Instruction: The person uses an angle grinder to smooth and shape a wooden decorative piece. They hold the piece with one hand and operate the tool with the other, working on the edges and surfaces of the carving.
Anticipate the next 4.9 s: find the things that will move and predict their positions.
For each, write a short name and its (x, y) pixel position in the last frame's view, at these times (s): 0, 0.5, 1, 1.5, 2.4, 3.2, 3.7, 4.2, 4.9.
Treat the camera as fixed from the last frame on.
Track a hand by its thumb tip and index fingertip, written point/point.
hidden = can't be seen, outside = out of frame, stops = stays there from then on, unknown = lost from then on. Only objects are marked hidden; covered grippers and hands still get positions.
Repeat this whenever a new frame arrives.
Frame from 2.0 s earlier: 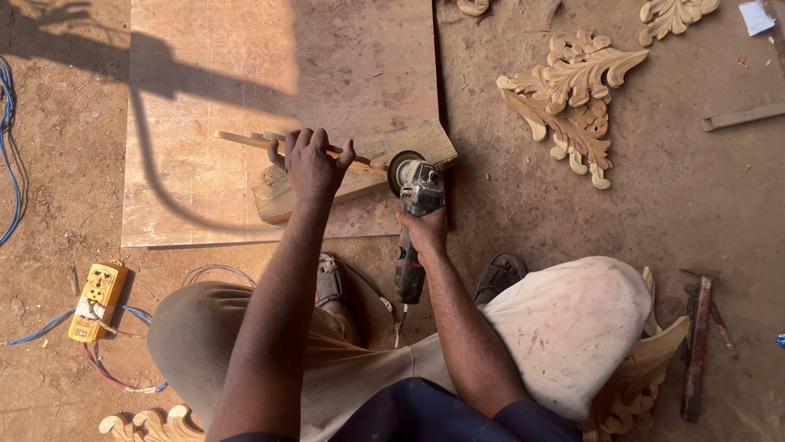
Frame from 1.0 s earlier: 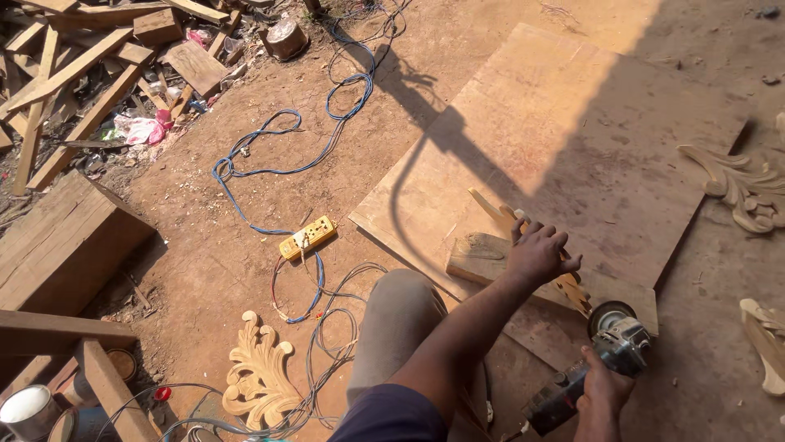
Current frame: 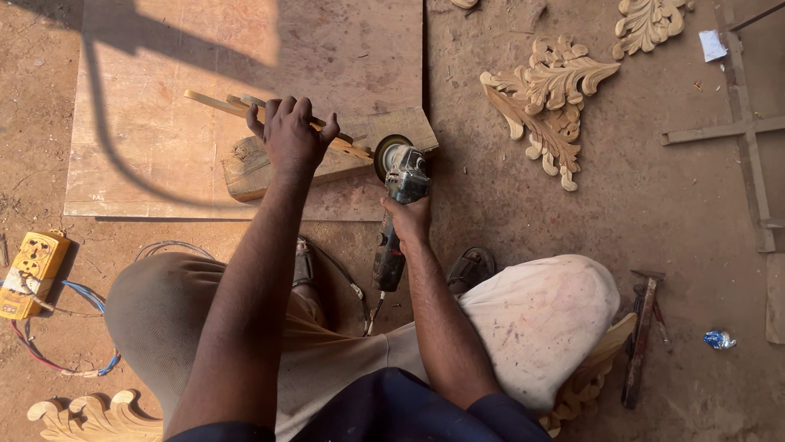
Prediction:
angle grinder: (400, 203) (398, 201) (402, 206) (414, 208) (422, 210) (433, 213) (445, 215) (449, 222) (448, 225)
carved wooden leaf ornament: (281, 122) (281, 124) (284, 124) (289, 129) (296, 132) (312, 136) (302, 162) (288, 178) (313, 129)
left hand: (333, 117)/(310, 122) (334, 118)/(310, 125) (336, 121)/(313, 128) (333, 120)/(309, 128) (324, 146)/(302, 115) (302, 140)/(284, 143) (338, 175)/(314, 140) (330, 165)/(313, 131) (370, 132)/(364, 133)
right hand: (384, 202)/(401, 189) (380, 202)/(399, 189) (385, 206)/(408, 192) (398, 204)/(422, 197) (407, 202)/(422, 193) (422, 205)/(435, 198) (435, 207)/(444, 201) (443, 211)/(451, 205) (435, 225)/(446, 211)

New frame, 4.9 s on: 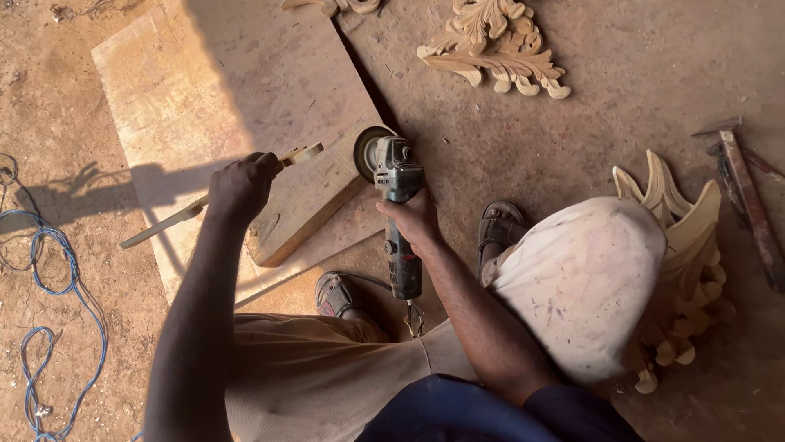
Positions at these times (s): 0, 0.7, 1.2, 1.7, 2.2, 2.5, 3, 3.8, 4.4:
angle grinder: (399, 199) (382, 202) (380, 202) (385, 200) (385, 197) (382, 197) (382, 196) (382, 194) (394, 195)
carved wooden leaf ornament: (227, 193) (251, 189) (252, 187) (256, 185) (289, 185) (293, 182) (293, 181) (285, 177) (295, 168)
left hand: (277, 167)/(275, 170) (294, 174)/(290, 172) (297, 175)/(292, 173) (291, 174)/(288, 168) (292, 178)/(286, 170) (294, 177)/(287, 168) (297, 178)/(292, 169) (298, 175)/(295, 167) (294, 172)/(287, 165)
right hand: (380, 206)/(391, 188) (364, 211)/(379, 190) (363, 211)/(385, 189) (369, 209)/(391, 184) (366, 205)/(374, 193) (363, 205)/(374, 192) (364, 206)/(373, 192) (363, 206)/(382, 184) (377, 204)/(400, 182)

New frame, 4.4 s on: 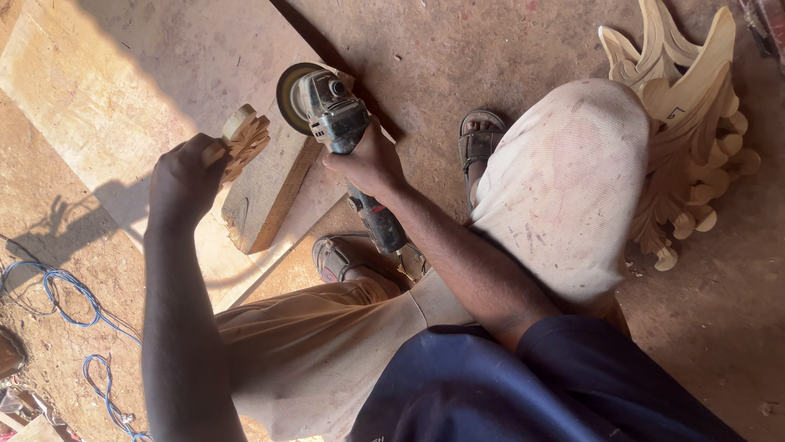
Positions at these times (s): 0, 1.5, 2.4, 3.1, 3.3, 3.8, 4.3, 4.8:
carved wooden leaf ornament: (229, 150) (223, 137) (233, 142) (240, 143) (240, 143) (243, 142) (235, 136) (205, 142)
left hand: (229, 155)/(220, 150) (217, 145)/(206, 141) (250, 142)/(240, 132) (257, 142)/(246, 133) (256, 140)/(246, 131) (258, 141)/(248, 130) (234, 151)/(218, 145) (178, 147)/(164, 142)
right hand: (329, 161)/(350, 127) (321, 168)/(333, 138) (326, 166)/(338, 136) (329, 169)/(349, 134) (329, 171)/(349, 134) (330, 172)/(347, 136) (330, 166)/(335, 149) (338, 158)/(347, 139)

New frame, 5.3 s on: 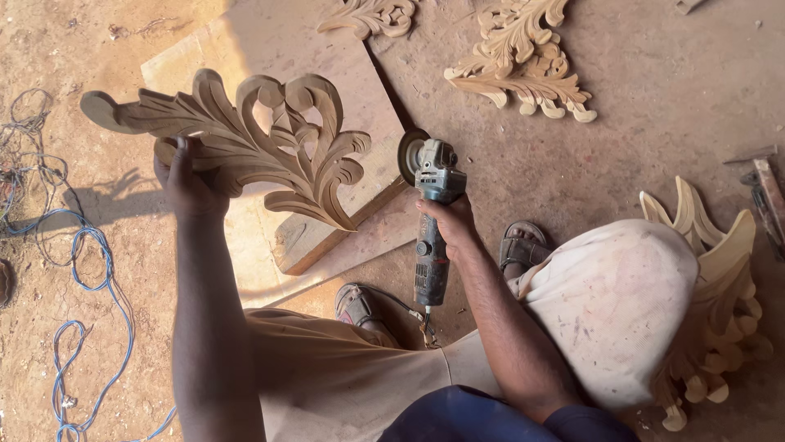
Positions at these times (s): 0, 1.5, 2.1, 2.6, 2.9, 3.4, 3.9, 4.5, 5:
angle grinder: (435, 209) (429, 199) (427, 203) (429, 201) (434, 205) (427, 209) (424, 221) (427, 223) (430, 224)
carved wooden leaf ornament: (251, 141) (305, 183) (303, 203) (303, 205) (302, 185) (311, 187) (325, 190) stops
left hand: (185, 142)/(184, 133) (292, 192)/(272, 175) (270, 182)/(271, 182) (267, 202)/(262, 200) (262, 200)/(249, 195) (270, 205)/(253, 196) (285, 202)/(275, 192) stops
right hand: (419, 205)/(426, 196) (416, 193)/(424, 185) (415, 195)/(424, 189) (418, 194)/(425, 188) (418, 198)/(427, 191) (409, 212)/(418, 204) (405, 223)/(416, 208) (410, 228)/(420, 212) (413, 228)/(423, 212)

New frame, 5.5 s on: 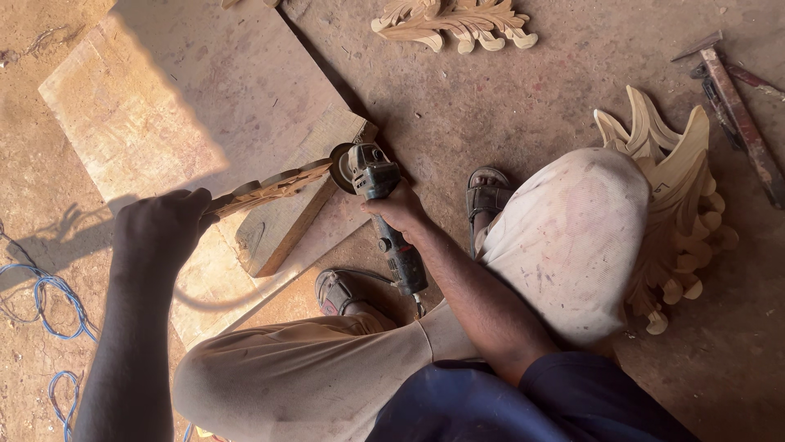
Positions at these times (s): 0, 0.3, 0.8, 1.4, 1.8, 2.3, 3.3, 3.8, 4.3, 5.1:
angle grinder: (381, 203) (384, 199) (383, 193) (374, 185) (379, 186) (378, 185) (368, 192) (366, 160) (346, 154) (357, 166)
carved wooden leaf ornament: (261, 193) (243, 199) (227, 208) (251, 198) (261, 200) (279, 192) (275, 189) (234, 109) (231, 112) (222, 100)
left hand: (217, 219)/(203, 210) (198, 230)/(179, 225) (175, 255)/(160, 249) (215, 244)/(206, 231) (242, 190)/(227, 186) (254, 202)/(251, 195) (258, 200)/(259, 197) (220, 174)/(211, 163) (226, 166)/(222, 152) (231, 165)/(223, 151)
right hand: (364, 211)/(371, 195) (368, 202)/(374, 191) (366, 195)/(372, 184) (358, 179)/(366, 172) (362, 178)/(370, 171) (360, 184)/(367, 174) (351, 196)/(359, 182) (347, 165)/(358, 136) (328, 172)/(338, 135) (339, 160)/(346, 145)

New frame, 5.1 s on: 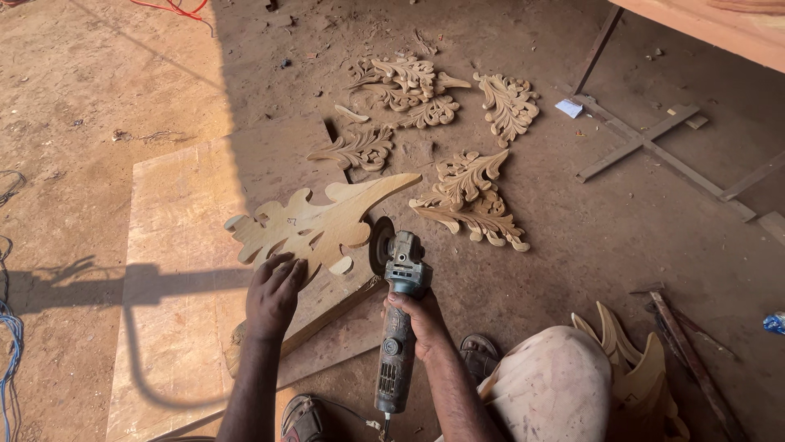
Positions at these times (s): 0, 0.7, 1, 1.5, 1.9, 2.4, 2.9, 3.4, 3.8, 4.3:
angle grinder: (400, 307) (425, 290) (427, 286) (434, 285) (433, 286) (425, 290) (411, 286) (379, 292) (371, 306) (391, 287)
carved wooden leaf ornament: (313, 225) (264, 291) (273, 293) (273, 293) (273, 293) (273, 293) (273, 293) (273, 293) (421, 330) (634, 384)
left hand: (300, 271)/(305, 258) (336, 302)/(323, 281) (396, 394)/(413, 343) (392, 369)/(422, 362) (411, 364)/(396, 319) (414, 370)/(392, 323) (372, 349)/(372, 326) (378, 315)/(364, 310) (443, 318)/(431, 306) (655, 354)/(641, 349)
right hand: (392, 297)/(393, 289) (442, 265)/(423, 263) (453, 265)/(427, 266) (472, 270)/(433, 267) (459, 276)/(428, 267) (443, 279)/(412, 261) (428, 273)/(403, 264) (381, 284)/(372, 280) (373, 287)/(373, 286) (383, 287)/(381, 285)

